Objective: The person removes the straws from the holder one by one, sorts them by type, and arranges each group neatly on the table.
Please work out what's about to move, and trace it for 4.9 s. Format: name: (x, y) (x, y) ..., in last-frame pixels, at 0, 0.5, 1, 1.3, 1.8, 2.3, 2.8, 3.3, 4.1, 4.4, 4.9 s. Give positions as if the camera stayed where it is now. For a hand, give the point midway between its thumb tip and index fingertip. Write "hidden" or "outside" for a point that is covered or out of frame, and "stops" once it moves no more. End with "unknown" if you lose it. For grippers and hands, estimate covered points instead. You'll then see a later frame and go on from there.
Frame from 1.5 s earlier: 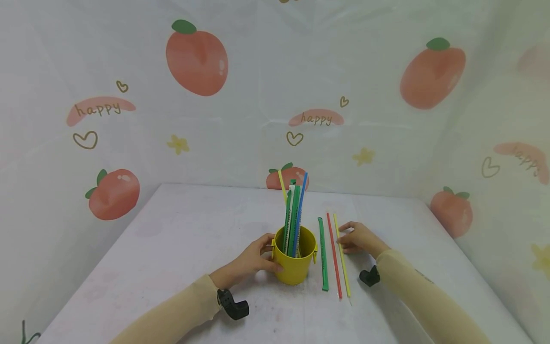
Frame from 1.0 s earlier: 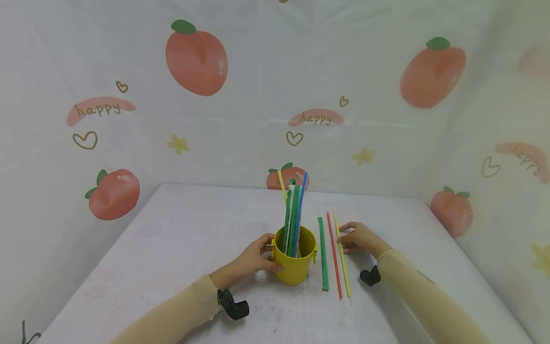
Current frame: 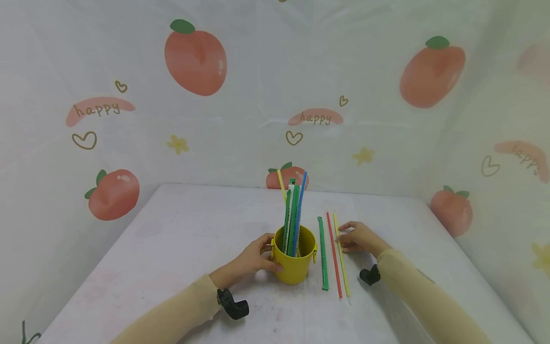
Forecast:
right hand: (337, 236) (337, 236) (337, 236) (338, 235) (337, 218) (323, 200) (308, 202) (302, 207) stops

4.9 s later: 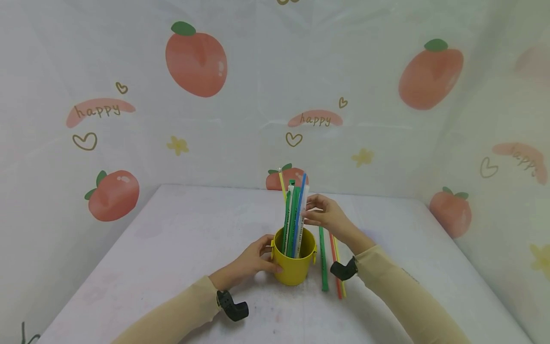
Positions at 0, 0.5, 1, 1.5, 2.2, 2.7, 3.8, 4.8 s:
white paper-wrapped straw: (302, 224) (306, 220) (313, 213) (328, 199) (344, 195) (354, 201) (348, 235) (345, 250)
right hand: (301, 210) (308, 202) (318, 193) (336, 177) (356, 172) (365, 175) (349, 207) (342, 223)

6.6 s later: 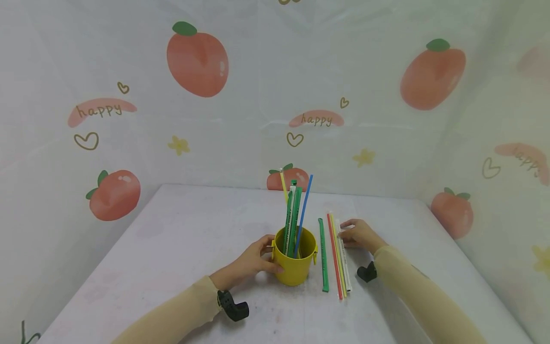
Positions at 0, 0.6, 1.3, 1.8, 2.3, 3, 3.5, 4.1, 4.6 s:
right hand: (339, 232) (339, 233) (340, 233) (339, 233) (340, 232) (334, 199) (316, 195) (302, 207) (301, 211)

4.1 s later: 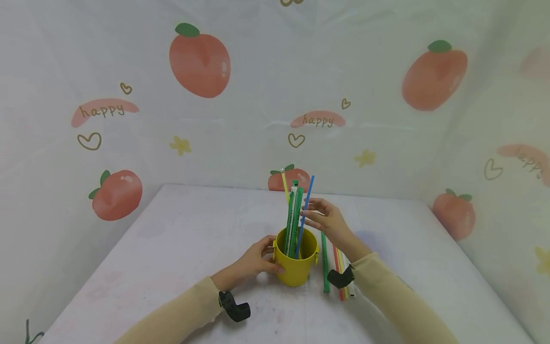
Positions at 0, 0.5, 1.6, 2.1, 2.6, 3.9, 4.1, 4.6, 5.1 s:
blue straw: (304, 219) (305, 219) (311, 211) (314, 203) (326, 192) (367, 196) (364, 205) (359, 226) (356, 242)
right hand: (304, 207) (303, 211) (311, 199) (316, 189) (331, 174) (373, 178) (368, 185) (361, 205) (355, 220)

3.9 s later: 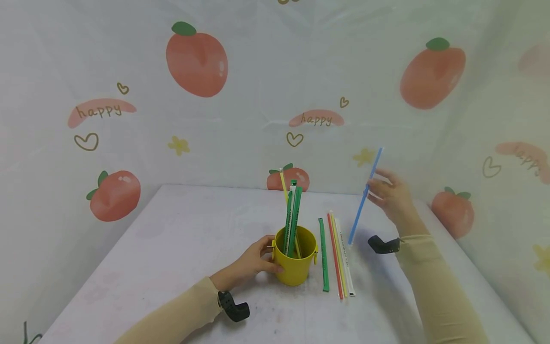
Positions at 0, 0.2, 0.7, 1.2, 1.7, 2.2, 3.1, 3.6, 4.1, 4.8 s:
blue straw: (365, 195) (362, 204) (358, 225) (355, 240) (353, 249) (352, 252) stops
right hand: (371, 177) (367, 184) (359, 204) (354, 219) (349, 230) (348, 234) stops

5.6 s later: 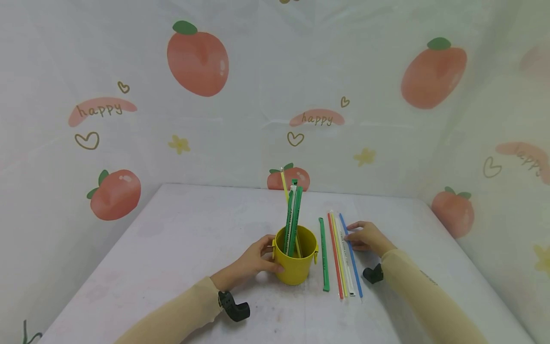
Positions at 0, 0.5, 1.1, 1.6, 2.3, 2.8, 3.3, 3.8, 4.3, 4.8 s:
right hand: (346, 235) (347, 235) (346, 235) (346, 223) (321, 198) (305, 203) (298, 209) (295, 212) stops

